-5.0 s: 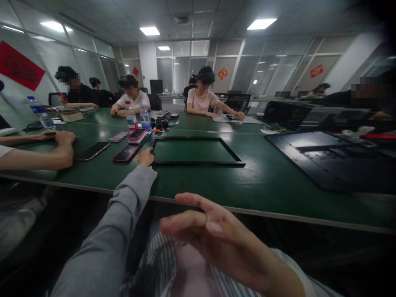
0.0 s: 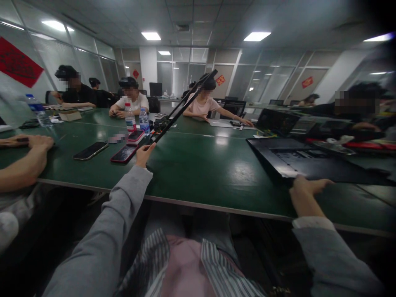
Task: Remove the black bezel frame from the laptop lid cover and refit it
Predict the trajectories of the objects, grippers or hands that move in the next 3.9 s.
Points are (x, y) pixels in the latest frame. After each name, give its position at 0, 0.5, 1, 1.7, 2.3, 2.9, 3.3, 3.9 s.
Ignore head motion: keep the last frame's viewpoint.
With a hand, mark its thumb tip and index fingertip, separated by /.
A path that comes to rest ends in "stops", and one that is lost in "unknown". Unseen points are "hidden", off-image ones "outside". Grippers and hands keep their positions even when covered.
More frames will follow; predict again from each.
black bezel frame: (181, 110) (186, 109) (190, 132) (185, 145) (184, 145) (184, 145) (186, 144) (188, 145)
black laptop lid cover: (303, 159) (205, 145) (185, 146) (185, 146) (185, 146) (185, 146) (186, 145) (188, 146)
left hand: (155, 144)/(153, 148) (156, 143)/(152, 145) (163, 151)/(156, 149) (153, 151)/(149, 148) (143, 152)/(140, 148) (144, 152)/(140, 149) (150, 152)/(146, 148) (153, 153)/(149, 147)
right hand: (295, 176)/(330, 180) (235, 162)/(234, 155) (234, 147)/(231, 150) (224, 158)/(226, 151) (226, 157)/(224, 149) (225, 156)/(224, 151) (227, 157)/(227, 152) (231, 158)/(232, 153)

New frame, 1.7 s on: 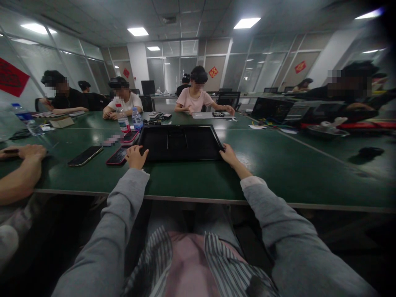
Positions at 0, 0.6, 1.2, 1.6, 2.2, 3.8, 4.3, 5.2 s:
left hand: (148, 151)/(143, 148) (137, 152)/(135, 149) (139, 152)/(135, 150) (146, 152)/(141, 149) (148, 152)/(144, 147) unknown
right hand: (220, 151)/(221, 143) (221, 150)/(219, 142) (220, 149)/(220, 144) (223, 150)/(223, 145) (227, 150)/(227, 145) (185, 151)/(188, 145) stops

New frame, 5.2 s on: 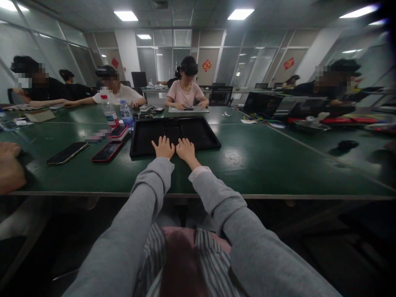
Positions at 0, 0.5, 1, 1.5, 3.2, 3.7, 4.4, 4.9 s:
black bezel frame: (173, 135) (174, 135) (173, 136) (173, 135) (175, 137) (224, 129) (298, 133) (221, 107)
black laptop lid cover: (173, 135) (173, 135) (173, 135) (173, 135) (175, 138) (224, 130) (298, 135) (292, 140)
left hand: (172, 144)/(171, 139) (172, 144)/(171, 142) (169, 142)/(169, 142) (150, 140)/(152, 141) unknown
right hand: (179, 144)/(180, 139) (179, 144)/(179, 140) (179, 144)/(179, 140) (179, 144)/(179, 140) (213, 140)/(212, 135) (248, 143)/(255, 140) (303, 152)/(333, 151) (243, 130)/(255, 117)

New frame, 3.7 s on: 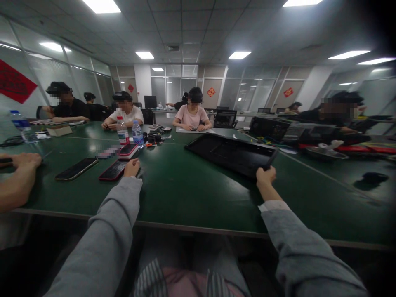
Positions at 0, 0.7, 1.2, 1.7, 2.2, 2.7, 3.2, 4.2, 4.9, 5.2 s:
black bezel frame: (234, 153) (317, 163) (231, 132) (181, 141) (182, 159) (183, 161) (182, 164) stops
black laptop lid cover: (234, 154) (317, 166) (313, 171) stops
right hand: (261, 170)/(269, 166) (328, 186)/(365, 188) (257, 157)/(268, 145) (225, 158)/(228, 149) (226, 169)/(226, 164) (226, 170)/(225, 165) stops

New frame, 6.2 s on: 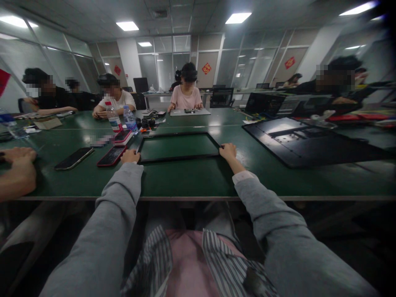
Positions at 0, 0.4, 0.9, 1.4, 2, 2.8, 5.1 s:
black bezel frame: (178, 145) (178, 146) (178, 144) (178, 145) (178, 126) (178, 142) (181, 137)
left hand: (139, 153)/(137, 152) (139, 153)/(137, 152) (139, 152)/(137, 150) (139, 153)/(137, 152) (136, 144)/(130, 138) (139, 151)/(137, 149) (154, 155)/(148, 155)
right hand: (221, 149)/(220, 147) (221, 148)/(220, 146) (221, 147)/(221, 145) (221, 148)/(221, 146) (224, 139)/(225, 137) (221, 146)/(223, 145) unknown

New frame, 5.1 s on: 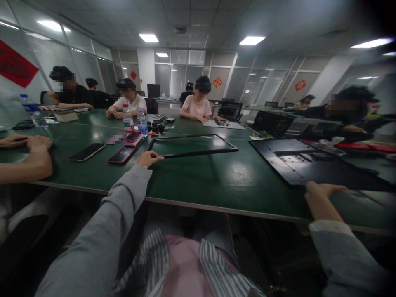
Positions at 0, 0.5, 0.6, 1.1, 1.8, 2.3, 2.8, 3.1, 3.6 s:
black bezel frame: (191, 145) (193, 132) (193, 132) (193, 135) (190, 141) (188, 147) stops
black laptop lid cover: hidden (258, 150) (244, 150) (189, 147) stops
left hand: (163, 158)/(157, 158) (162, 152)/(157, 153) (162, 152)/(157, 153) (161, 153)/(156, 151) (162, 157)/(158, 154) (162, 154)/(158, 159) (150, 152)/(146, 150) stops

